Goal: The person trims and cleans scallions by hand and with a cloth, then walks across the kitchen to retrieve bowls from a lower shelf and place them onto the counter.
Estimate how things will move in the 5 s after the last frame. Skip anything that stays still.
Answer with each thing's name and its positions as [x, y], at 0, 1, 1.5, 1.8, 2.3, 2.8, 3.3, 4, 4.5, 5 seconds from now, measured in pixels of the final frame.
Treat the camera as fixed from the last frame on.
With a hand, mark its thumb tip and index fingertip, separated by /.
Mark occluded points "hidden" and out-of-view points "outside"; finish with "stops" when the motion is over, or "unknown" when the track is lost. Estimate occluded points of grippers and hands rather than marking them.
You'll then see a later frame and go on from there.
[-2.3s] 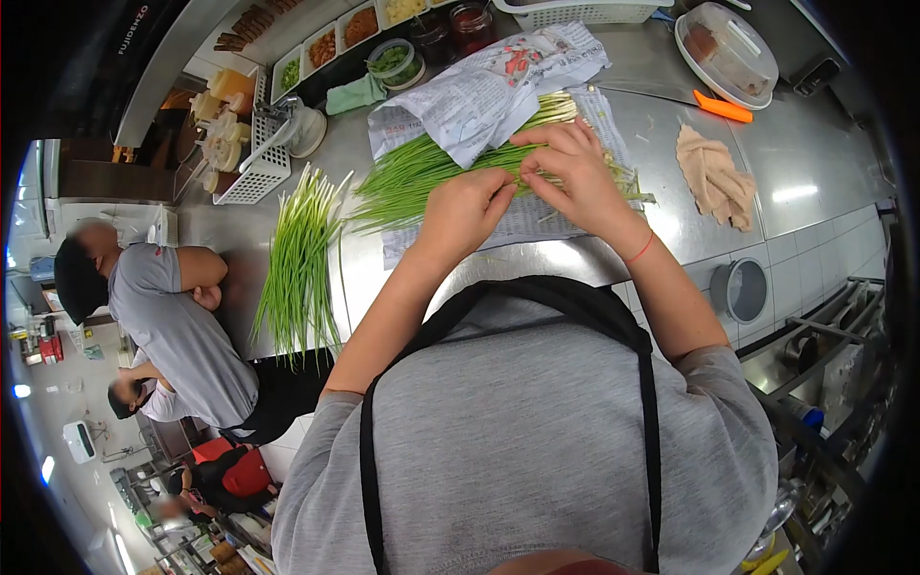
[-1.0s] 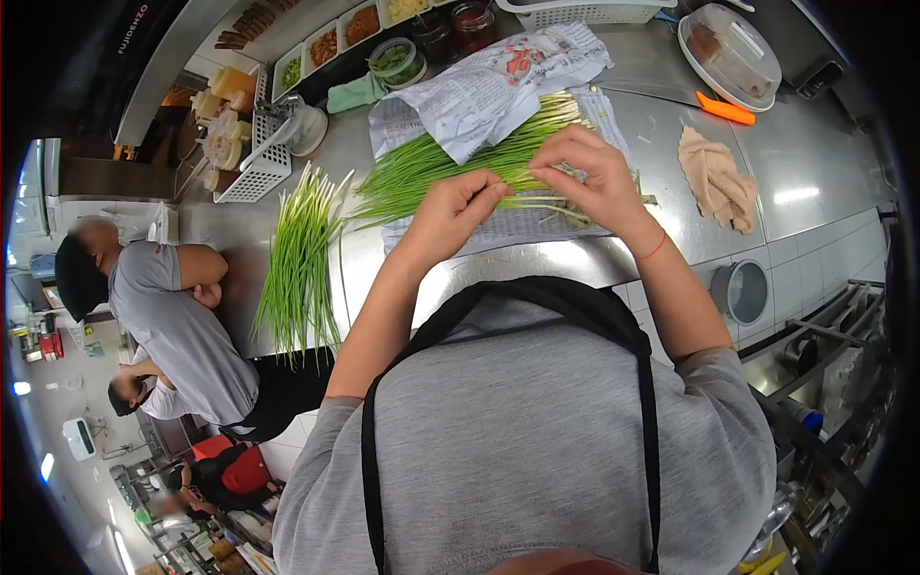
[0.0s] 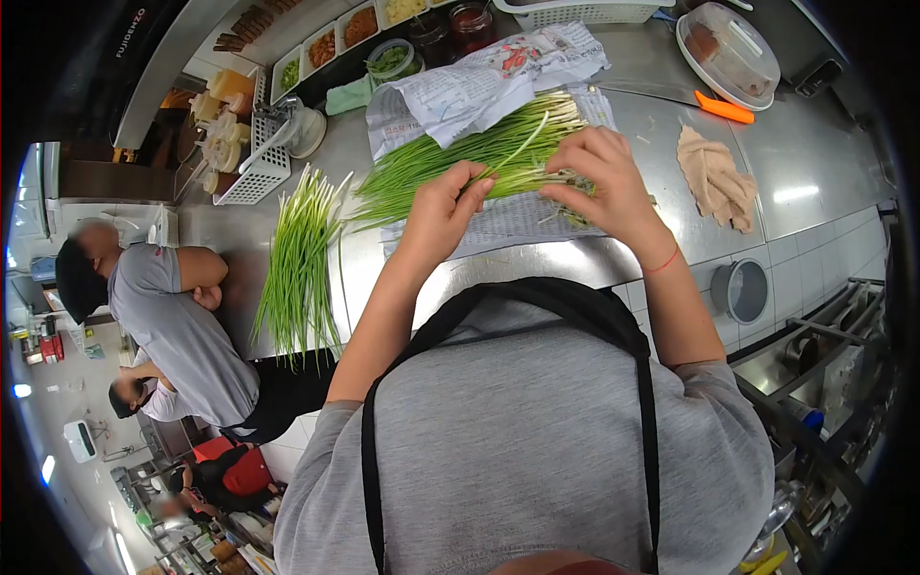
small bunch of scallions: [482, 175] [503, 175] [510, 175] [500, 185] [483, 178] [482, 181] [487, 181] [492, 184] [451, 178] [474, 186]
left hand: [490, 183]/[492, 181] [503, 193]/[495, 178] [512, 193]/[499, 180] [498, 194]/[487, 182] [487, 190]/[479, 184] [497, 192]/[488, 191] [497, 192]/[490, 190] [497, 196]/[490, 193] [472, 179]/[469, 185] [490, 196]/[484, 198]
right hand: [552, 188]/[563, 173] [532, 185]/[532, 173] [534, 180]/[536, 176] [561, 157]/[564, 154] [569, 165]/[567, 153] [548, 179]/[548, 170] [567, 151]/[568, 147] [542, 183]/[547, 175] [548, 185]/[550, 169] [551, 171]/[550, 167]

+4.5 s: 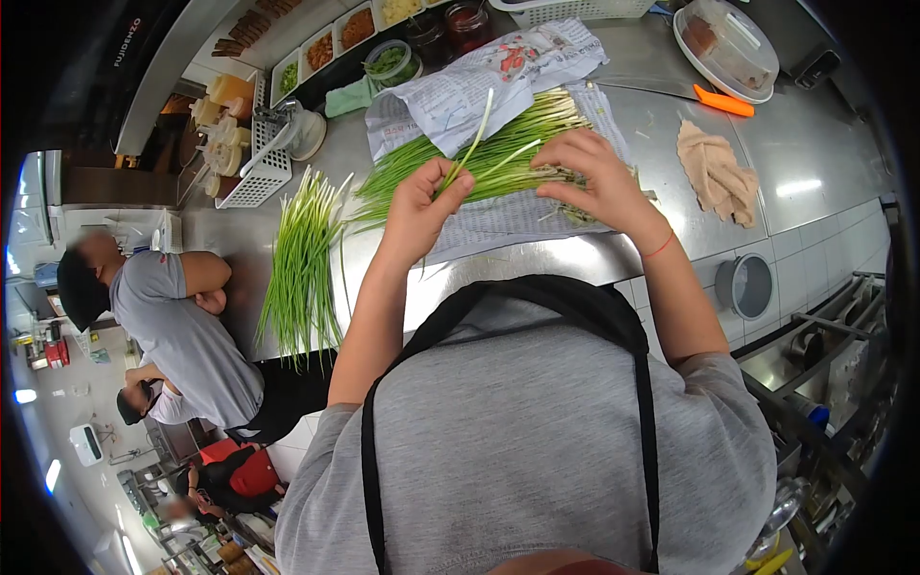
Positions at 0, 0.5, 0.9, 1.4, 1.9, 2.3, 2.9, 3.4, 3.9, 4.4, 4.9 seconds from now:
small bunch of scallions: [450, 178] [473, 186] [454, 185] [472, 191] [457, 188] [482, 186] [475, 163] [493, 145] [492, 161] [479, 174] [419, 147]
beige cloth: [716, 174] [716, 174] [716, 174] [716, 174] [716, 174] [716, 174] [711, 160] [575, 164] [509, 191] [567, 138] [562, 166]
left hand: [470, 180]/[467, 185] [489, 196]/[483, 198] [474, 190]/[469, 196] [487, 200]/[481, 204] [475, 196]/[470, 199] [492, 200]/[485, 201] [477, 175]/[486, 167] [497, 152]/[509, 149] [493, 172]/[499, 175] [479, 188]/[487, 190] [430, 155]/[440, 150]
right hand: [546, 184]/[548, 168] [549, 170]/[548, 166] [584, 146]/[584, 139] [547, 185]/[550, 181] [565, 168]/[558, 146] [523, 184]/[522, 163] [725, 170]/[730, 152] [628, 119]/[577, 102] [511, 171]/[489, 161] [608, 108]/[567, 93] [609, 128]/[545, 121]

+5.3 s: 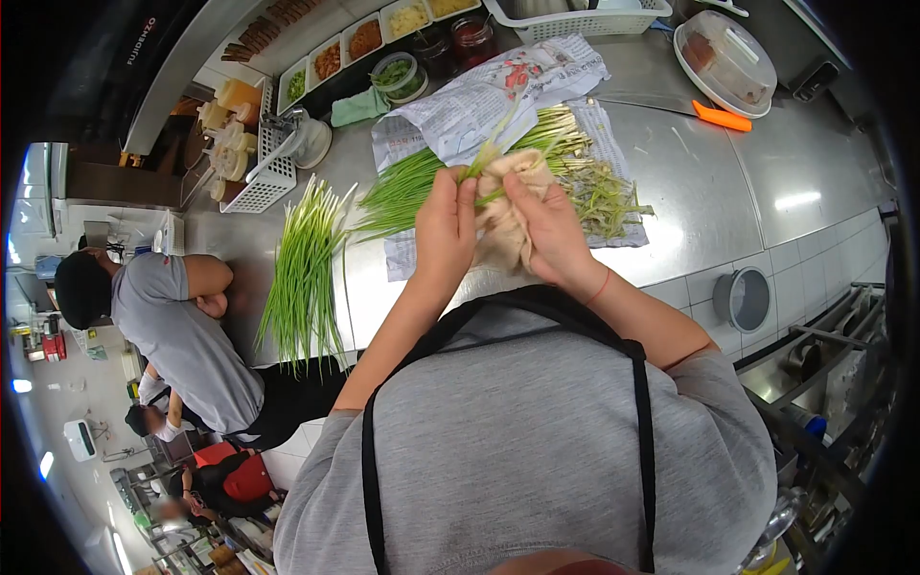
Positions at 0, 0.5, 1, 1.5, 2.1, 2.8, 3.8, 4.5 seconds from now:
small bunch of scallions: [474, 170] [464, 184] [450, 168] [458, 180] [462, 188] [462, 178] [488, 169] [434, 149]
beige cloth: [510, 204] [565, 167] [511, 209] [493, 212] [548, 144] [474, 195] [503, 190] [489, 205]
left hand: [467, 181]/[466, 178] [466, 193]/[478, 200] [452, 176]/[460, 183] [465, 195]/[464, 190] [455, 201]/[461, 209] [459, 197]/[468, 190] [470, 199]/[467, 198] [419, 171]/[437, 158]
right hand: [521, 169]/[497, 164] [600, 134]/[567, 115] [517, 186]/[501, 166] [488, 228]/[476, 195] [604, 106]/[571, 82] [494, 186]/[472, 178] [488, 194]/[485, 157] [452, 190]/[443, 140]

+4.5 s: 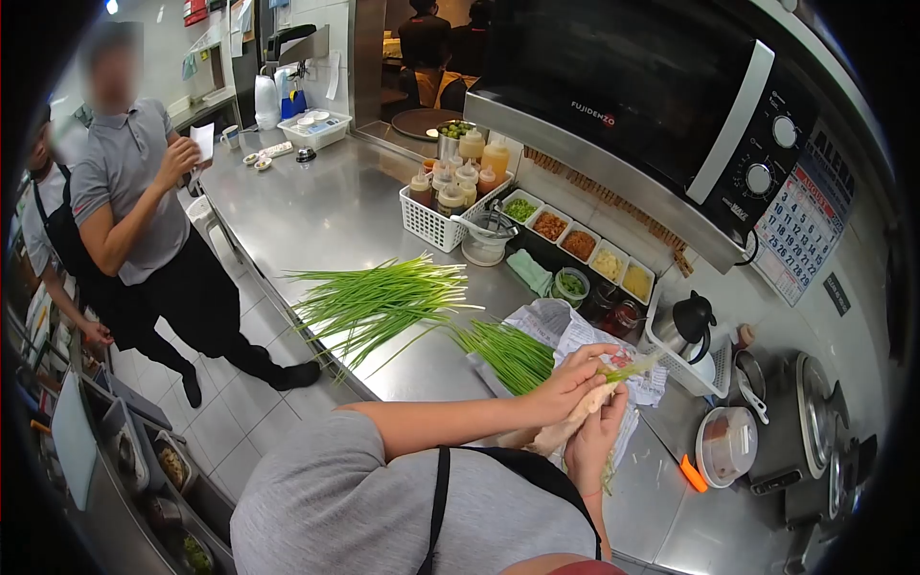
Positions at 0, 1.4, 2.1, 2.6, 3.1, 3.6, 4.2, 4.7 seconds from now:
small bunch of scallions: [609, 375] [569, 333] [576, 381] [520, 371] [458, 358] [362, 272] hidden hidden
beige cloth: [575, 415] [648, 505] stops
left hand: [603, 379]/[608, 381] [563, 336]/[559, 343] [569, 381]/[570, 374] unknown
right hand: [591, 396]/[609, 373] [672, 487]/[681, 472] [610, 401]/[620, 398] [586, 395]/[592, 390] [484, 369]/[486, 365] [424, 341]/[430, 339] [353, 274]/[356, 274] [263, 257]/[267, 252]

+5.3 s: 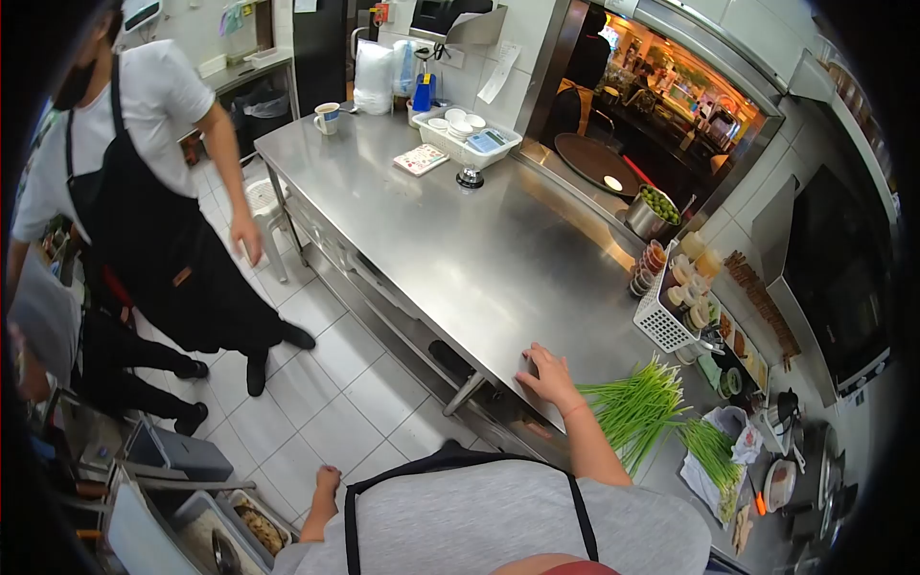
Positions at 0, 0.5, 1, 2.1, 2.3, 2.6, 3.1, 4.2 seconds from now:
white paper order slip: hidden hidden hidden hidden hidden [475, 9] [454, 136] [453, 99]
left hand: [341, 469]/[336, 467] [334, 388]/[330, 389] [347, 335]/[345, 335] [313, 276]/[312, 277] [294, 292]/[296, 294] [321, 188]/[322, 199] [447, 139]/[454, 116] [450, 101]/[446, 94]
right hand: [519, 376]/[526, 354] [502, 313]/[510, 305] [477, 272]/[483, 272] [531, 10]/outside outside [491, 35]/[487, 25] [443, 229]/[461, 214] [460, 295]/[482, 289]

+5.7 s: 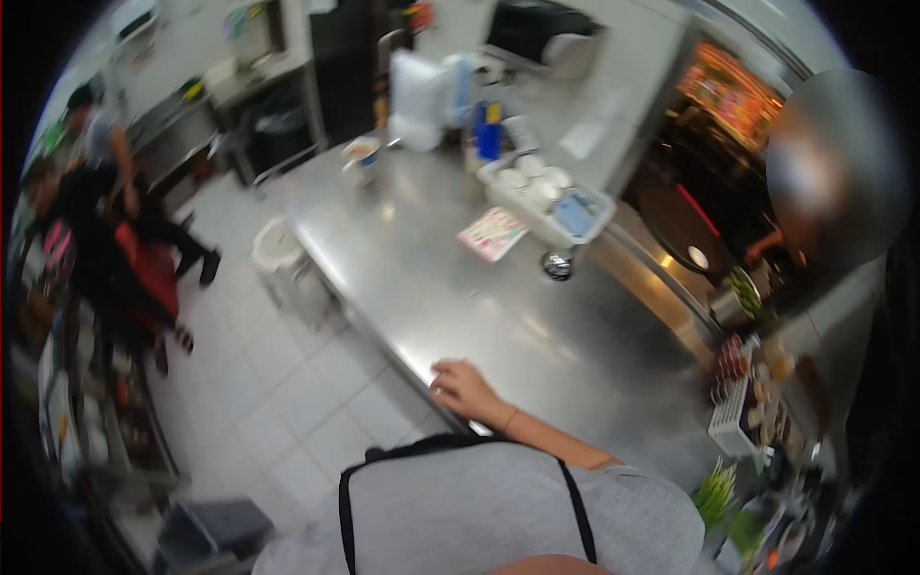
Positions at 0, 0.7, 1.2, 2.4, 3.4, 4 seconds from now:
left hand: [339, 495]/[335, 497] [283, 431]/[283, 430] [215, 442]/[214, 446] [158, 383]/[161, 386] [73, 262]/[75, 262] [79, 273]/[82, 276]
right hand: [438, 396]/[436, 386] [337, 301]/[336, 299] [203, 247]/[200, 245] [95, 218]/[96, 219] [68, 271]/[71, 274] [59, 260]/[58, 261]

